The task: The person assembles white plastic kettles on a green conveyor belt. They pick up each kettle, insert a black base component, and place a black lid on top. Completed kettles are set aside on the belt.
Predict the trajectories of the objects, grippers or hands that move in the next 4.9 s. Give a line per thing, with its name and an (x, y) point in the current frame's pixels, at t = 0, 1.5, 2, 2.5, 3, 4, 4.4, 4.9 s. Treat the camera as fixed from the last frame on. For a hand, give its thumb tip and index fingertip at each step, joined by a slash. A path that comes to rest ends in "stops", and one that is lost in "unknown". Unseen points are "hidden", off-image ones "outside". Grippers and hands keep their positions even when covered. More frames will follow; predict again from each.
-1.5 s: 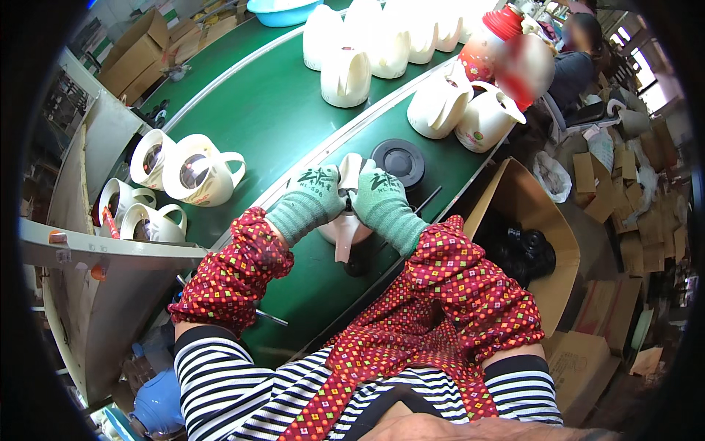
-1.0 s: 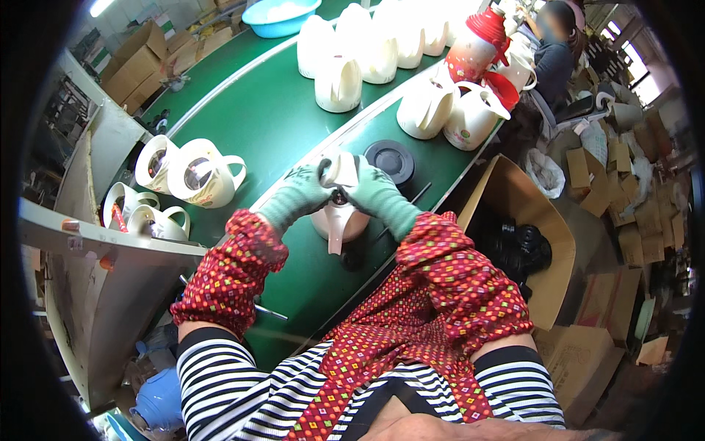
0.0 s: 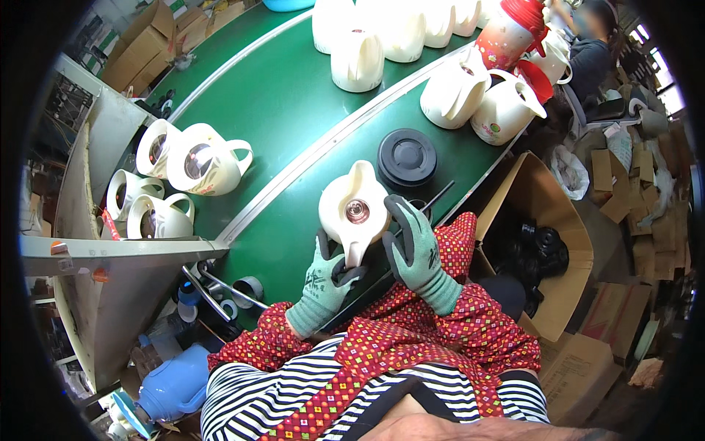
white plastic kettle: (355, 212) (307, 46) stops
white plastic kettle: (206, 161) (210, 161) (366, 214) (412, 266) (343, 254) (420, 277) (451, 302) (461, 317)
round black kettle base: (407, 155) (407, 155) (407, 155) (407, 155) (405, 154) (475, 281) (496, 304) (501, 322)
left hand: (359, 269)/(353, 250) (223, 186)/(209, 178) (340, 271)/(344, 257) (362, 266)/(379, 237) (356, 260)/(356, 221) (398, 267)/(401, 229) (416, 259)/(420, 214) (435, 283)/(442, 228)
right hand: (388, 238)/(393, 201) (389, 242)/(401, 209) (388, 212)/(383, 198) (477, 272)/(454, 237) (386, 177)/(404, 136) (460, 314)/(487, 243) (510, 288)/(491, 257) (519, 312)/(511, 272)

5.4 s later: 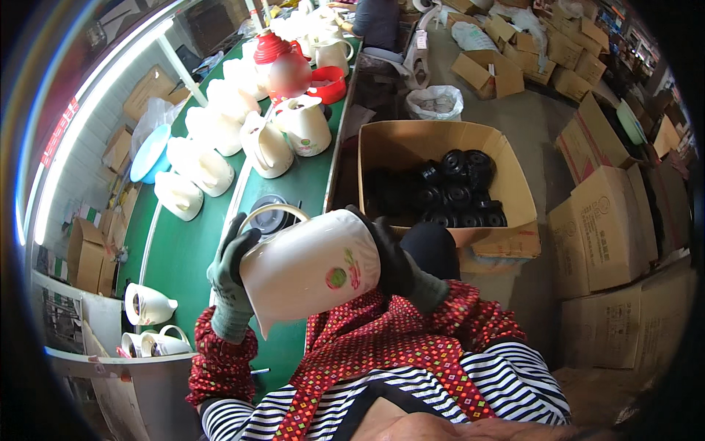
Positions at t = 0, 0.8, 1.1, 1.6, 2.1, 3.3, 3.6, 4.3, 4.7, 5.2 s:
white plastic kettle: (311, 268) (316, 264) (323, 275) (332, 288) (334, 286) (370, 261) (379, 255) stops
round black kettle base: (372, 245) (381, 245) (370, 262) hidden hidden (364, 228) (379, 223) stops
metal socket wrench with crossbar: (289, 231) (289, 231) (289, 231) (289, 231) (289, 231) (307, 224) (368, 212) (371, 225) (373, 232) (366, 229)
left hand: (266, 257)/(256, 234) (280, 258)/(278, 239) (292, 261)/(290, 240) (321, 334)/(321, 282) (340, 331)/(338, 288) (295, 244)/(296, 225) (346, 218)/(353, 198) (390, 206)/(395, 186) (359, 213)/(364, 198) (346, 225)/(346, 221)
right hand: (369, 236)/(347, 217) (375, 238)/(358, 214) (368, 256)/(360, 231) (372, 309)/(337, 281) (368, 313)/(338, 288) (369, 224)/(354, 206) (361, 204)/(362, 201) (373, 223)/(363, 218) (388, 226)/(381, 210) (381, 243)/(378, 204)

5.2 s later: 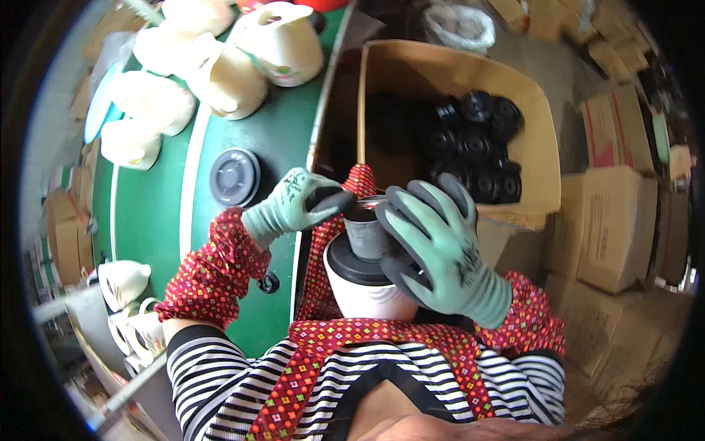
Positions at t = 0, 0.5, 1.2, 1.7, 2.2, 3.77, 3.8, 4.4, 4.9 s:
white plastic kettle: (371, 289) (368, 271) (148, 193) (146, 173) stops
white plastic kettle: (122, 283) (122, 283) (122, 283) (114, 282) (130, 272) (209, 283) (211, 283) (255, 301) (272, 315)
round black kettle base: (363, 262) (383, 211) hidden hidden hidden hidden hidden hidden hidden
round black kettle base: (236, 176) (236, 176) (236, 176) (236, 176) (236, 176) (224, 171) (222, 176) (310, 263) (358, 271)
metal socket wrench with crossbar: (369, 226) (266, 230) (256, 233) stops
left hand: (340, 206)/(340, 196) (265, 252)/(250, 243) (149, 223)/(160, 214) (128, 243)/(111, 261) (150, 277)/(136, 275) (210, 291)/(208, 266) (214, 292)/(212, 266) (261, 277)/(248, 254) (225, 285)/(218, 260)
right hand: (391, 269)/(393, 211) (410, 232)/(415, 214) (274, 190)/(268, 183) (337, 195)/(320, 197) (235, 241)/(235, 217) (225, 204)/(215, 149) (226, 212)/(214, 155) (311, 297)/(292, 223) (345, 294)/(325, 222)

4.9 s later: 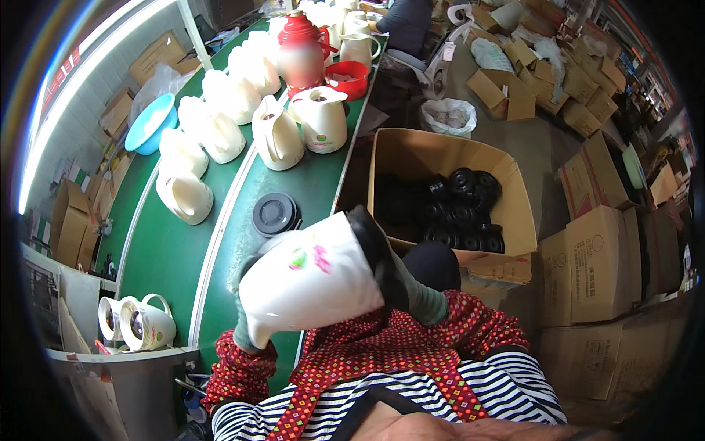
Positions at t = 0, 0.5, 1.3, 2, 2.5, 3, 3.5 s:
white plastic kettle: (312, 276) (319, 285) (366, 322) (361, 291) (340, 293) (343, 287) (327, 305)
round black kettle base: (376, 256) (368, 268) (344, 308) (406, 289) hidden hidden hidden
left hand: (262, 272)/(259, 254) (284, 271)/(281, 251) (327, 230)/(323, 212) (299, 250)/(311, 237) (322, 321)/(322, 260) (345, 333)/(353, 290) (315, 318)/(306, 253)
right hand: (367, 267)/(355, 221) (375, 315)/(357, 226) (362, 351)/(312, 299) (387, 262)/(386, 235) (373, 325)/(349, 282) (374, 324)/(353, 294) (354, 292)/(329, 246)

